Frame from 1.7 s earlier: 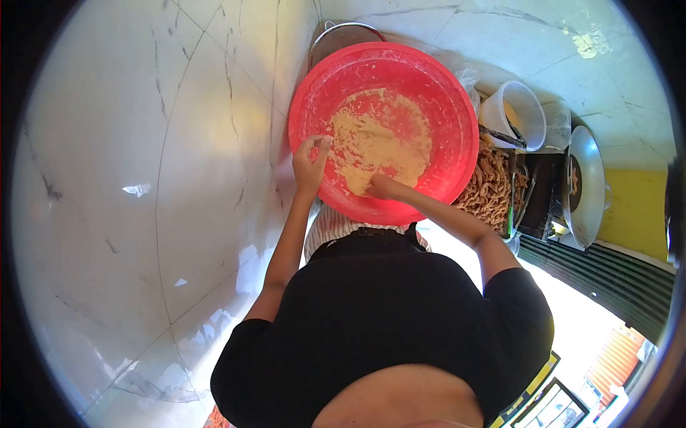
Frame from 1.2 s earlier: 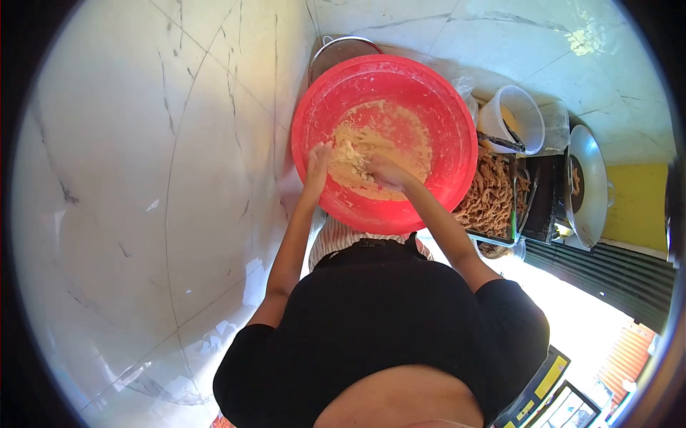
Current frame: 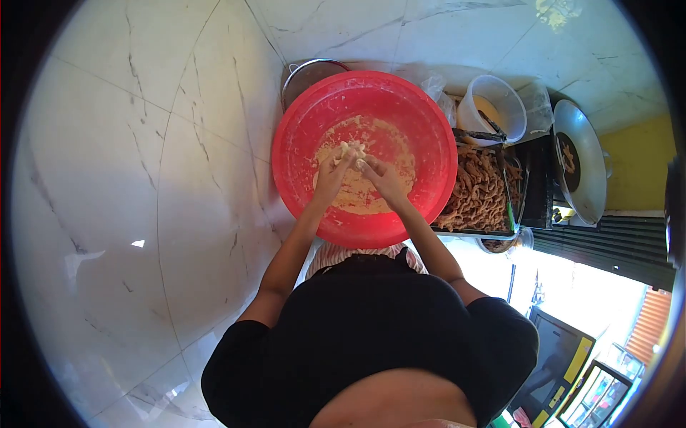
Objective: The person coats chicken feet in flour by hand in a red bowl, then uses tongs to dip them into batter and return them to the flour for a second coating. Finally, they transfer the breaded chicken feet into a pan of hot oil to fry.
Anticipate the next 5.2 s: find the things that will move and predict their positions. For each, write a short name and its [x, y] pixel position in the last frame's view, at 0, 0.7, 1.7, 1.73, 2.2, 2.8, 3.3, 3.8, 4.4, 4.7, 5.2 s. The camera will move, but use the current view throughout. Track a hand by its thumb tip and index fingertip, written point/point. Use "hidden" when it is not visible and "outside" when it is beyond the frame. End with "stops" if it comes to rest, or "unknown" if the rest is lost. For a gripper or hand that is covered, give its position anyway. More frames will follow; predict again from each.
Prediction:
flour-coated chicken foot: [352, 153] [352, 156] [352, 171] [350, 172] [367, 129] [356, 153] [328, 170] [340, 173] [353, 163] [360, 169] hidden
left hand: [347, 151]/[356, 149] [351, 155]/[347, 144] [340, 158]/[334, 145] [337, 158]/[332, 146] [293, 174]/[290, 166] [307, 188]/[307, 178] [307, 189]/[306, 181] [302, 182]/[300, 175] [343, 161]/[335, 146] [358, 165]/[347, 151] [372, 146]/[360, 132]
right hand: [361, 163]/[356, 158] [364, 159]/[358, 155] [361, 186]/[353, 176] [360, 186]/[353, 178] [375, 137]/[373, 133] [361, 161]/[358, 149] [329, 176]/[324, 174] [342, 176]/[335, 168] [362, 175]/[354, 148] [368, 178]/[366, 152] [390, 183]/[384, 161]

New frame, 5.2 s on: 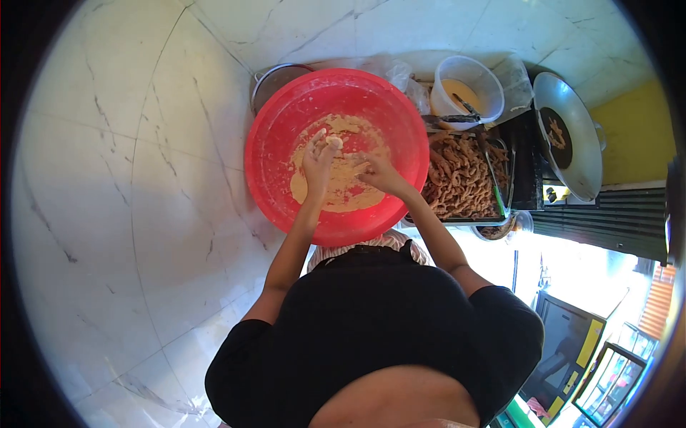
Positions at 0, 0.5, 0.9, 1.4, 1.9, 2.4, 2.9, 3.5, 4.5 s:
metal tongs with green handle: [492, 177] [492, 177] [494, 180] [494, 169] [506, 173] [517, 271] [553, 331] [611, 238] [611, 182]
left hand: [334, 143]/[323, 131] [397, 159]/[387, 145] [448, 183]/[451, 156] [440, 183]/[450, 160] [440, 183]/[450, 162] [477, 233]/[482, 224] [420, 270]/[413, 261] [500, 245]/[499, 242] [540, 196]/[541, 193]
right hand: [359, 178]/[351, 157] [431, 161]/[431, 146] [500, 200]/[506, 192] [498, 194]/[506, 198] [505, 213]/[516, 213] [502, 298]/[515, 296] [537, 346]/[542, 346] [601, 266]/[607, 259] [616, 211]/[622, 196]

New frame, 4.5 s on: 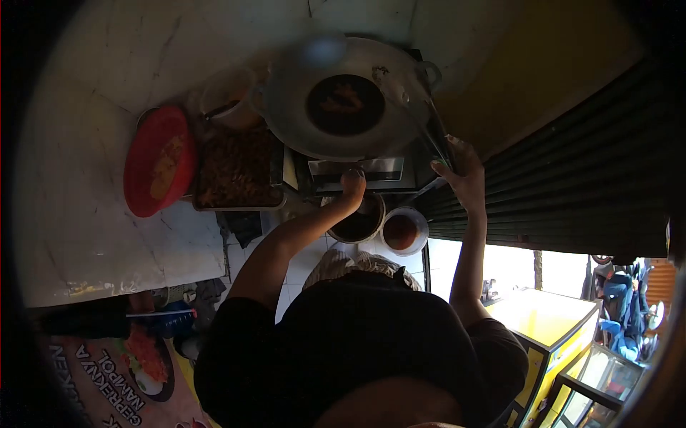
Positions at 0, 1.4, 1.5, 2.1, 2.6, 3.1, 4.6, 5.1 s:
metal tongs with green handle: [421, 121] [370, 104] [371, 101] [373, 110] [371, 123] [384, 101] [385, 101] [305, 74]
fried chicken foot: [338, 106] [334, 105] [332, 100] [334, 110] [335, 126] [342, 93] [343, 87] [274, 74]
left hand: [356, 178]/[355, 174] [276, 179]/[271, 172] [276, 179]/[271, 171] [277, 180]/[271, 171] [277, 179]/[272, 171] [277, 179]/[273, 171] [277, 179]/[272, 171] [272, 232]/[272, 230]
right hand: [437, 163]/[453, 136] [397, 114]/[388, 98] [399, 112]/[390, 96] [409, 120]/[400, 101] [410, 133]/[399, 113] [416, 119]/[407, 99] [412, 121]/[406, 101] [348, 80]/[335, 61]

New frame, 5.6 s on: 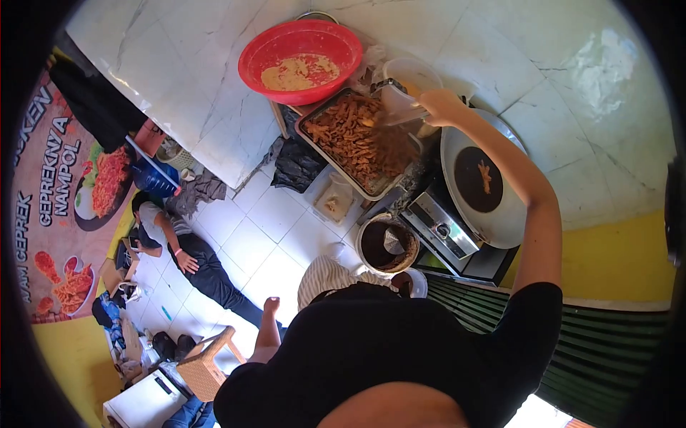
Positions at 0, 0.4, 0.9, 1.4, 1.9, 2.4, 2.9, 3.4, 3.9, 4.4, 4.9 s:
metal tongs with green handle: [401, 116] [402, 122] [498, 136] [512, 206] [501, 200] [508, 222] [526, 225] [520, 231] [514, 233] [508, 234] [513, 228]
fried chicken foot: [485, 177] [485, 177] [485, 177] [485, 174] [478, 171] [481, 190] [503, 184] [495, 190] [485, 195] [476, 197] [483, 191]
left hand: [279, 298]/[279, 300] [294, 292]/[296, 295] [298, 244]/[297, 244] [414, 187]/[411, 175] stops
right hand: [431, 117]/[419, 105] [431, 117]/[424, 111] [518, 165]/[522, 144] [515, 222]/[525, 215] [502, 218]/[509, 213] [512, 245]/[518, 235] [525, 251]/[534, 238] [521, 252]/[529, 238] stops

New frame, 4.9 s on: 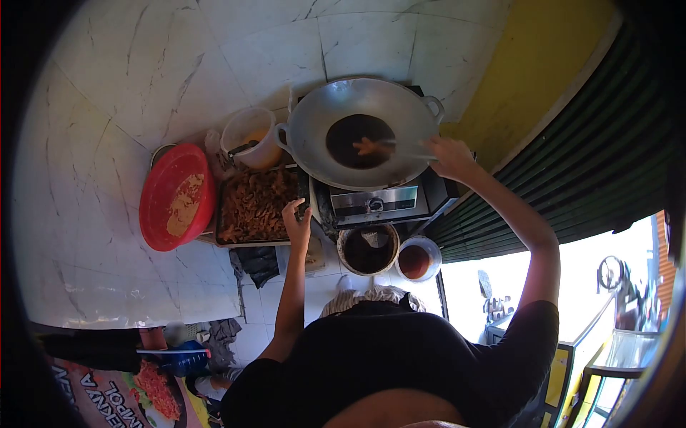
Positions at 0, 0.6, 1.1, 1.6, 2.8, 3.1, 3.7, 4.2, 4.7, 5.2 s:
metal tongs with green handle: [408, 150] [405, 150] [394, 136] [268, 150] [275, 206] [272, 208] [284, 183] [275, 192] stops
fried chicken foot: [368, 147] [363, 147] [353, 137] [241, 179] hidden hidden hidden hidden hidden hidden
left hand: [310, 208]/[303, 200] [310, 208]/[302, 200] [295, 228]/[282, 224] [311, 339]/[313, 340] [254, 311]/[249, 308] [192, 258]/[187, 254] [196, 222]/[192, 216] [197, 214]/[193, 209] [143, 224]/[143, 221] [148, 223]/[147, 219]
right hand: [435, 161]/[426, 142] [434, 161]/[424, 141] [425, 148]/[414, 128] [297, 136]/[278, 128] [299, 226]/[299, 208] [279, 233]/[286, 222] [282, 203]/[304, 188] [224, 220]/[225, 214] [176, 190]/[175, 189] [190, 204]/[190, 198]

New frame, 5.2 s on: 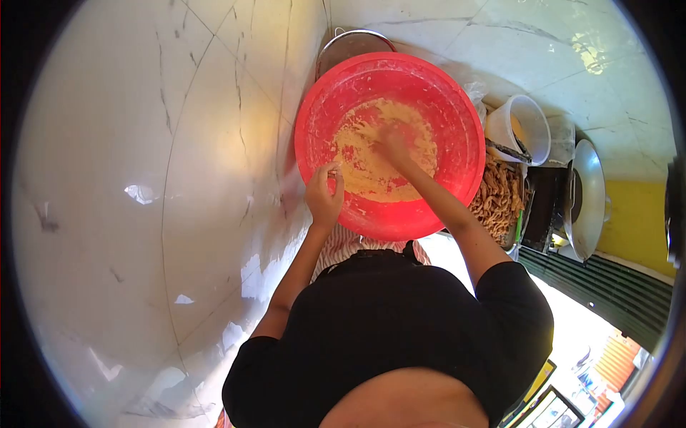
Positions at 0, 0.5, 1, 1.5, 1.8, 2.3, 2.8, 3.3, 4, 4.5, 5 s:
flour-coated chicken foot: [378, 142] [372, 138] [353, 163] [359, 194] [363, 160] [387, 150] [415, 163] [417, 161] [416, 162] [419, 160] [412, 160]
left hand: [339, 174]/[337, 166] [340, 174]/[339, 168] [340, 174]/[340, 170] [340, 175]/[341, 172] [343, 174]/[341, 166] [392, 152]/[391, 144] [420, 154]/[417, 139] [415, 147]/[416, 140] [421, 152]/[414, 131] [420, 161]/[391, 129] [405, 156]/[379, 130]
right hand: [379, 143]/[381, 134] [371, 143]/[369, 128] [360, 172]/[355, 161] [366, 199]/[366, 196] [373, 161]/[366, 163] [387, 170]/[390, 148] [424, 171]/[409, 172] [420, 178]/[412, 166] [420, 160]/[408, 154] [430, 155]/[421, 148] [420, 164]/[409, 160]

